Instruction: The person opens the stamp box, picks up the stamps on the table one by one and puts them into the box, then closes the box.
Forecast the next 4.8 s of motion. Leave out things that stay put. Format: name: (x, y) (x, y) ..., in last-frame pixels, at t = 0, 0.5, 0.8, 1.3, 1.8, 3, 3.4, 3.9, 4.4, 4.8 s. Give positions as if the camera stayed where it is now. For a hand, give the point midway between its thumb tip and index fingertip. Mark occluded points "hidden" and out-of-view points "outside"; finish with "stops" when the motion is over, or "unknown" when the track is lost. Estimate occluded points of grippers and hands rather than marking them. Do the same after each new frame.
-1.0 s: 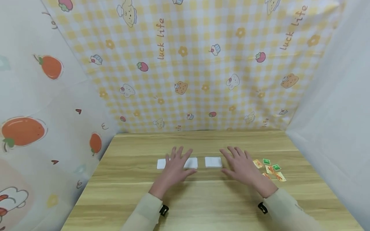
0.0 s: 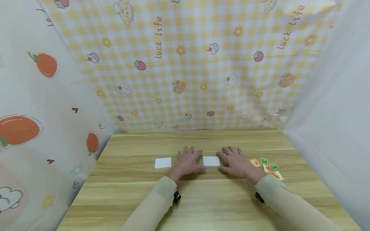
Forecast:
left hand: (202, 160) (205, 162) (204, 163) (204, 164) stops

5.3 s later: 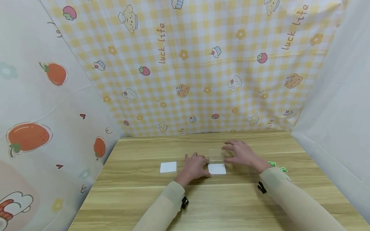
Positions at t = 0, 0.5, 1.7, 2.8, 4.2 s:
right hand: (222, 155) (219, 151) (217, 150) stops

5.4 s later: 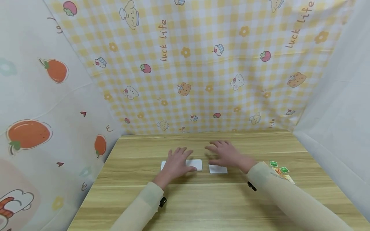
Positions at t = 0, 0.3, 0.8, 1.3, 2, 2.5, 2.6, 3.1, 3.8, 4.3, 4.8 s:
left hand: (192, 161) (189, 163) (186, 165) (186, 167) stops
right hand: (206, 156) (201, 162) (197, 165) (196, 166) (197, 169) (197, 169) (197, 169) (197, 169) (197, 167) (199, 164) (199, 160)

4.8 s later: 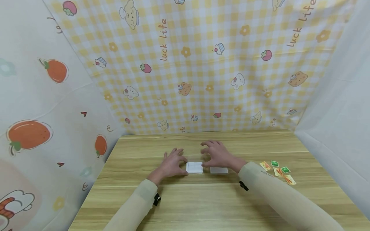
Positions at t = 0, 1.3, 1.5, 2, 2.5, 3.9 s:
clear plastic box lid: (195, 160) (195, 150) stops
right hand: (200, 160) (198, 149) stops

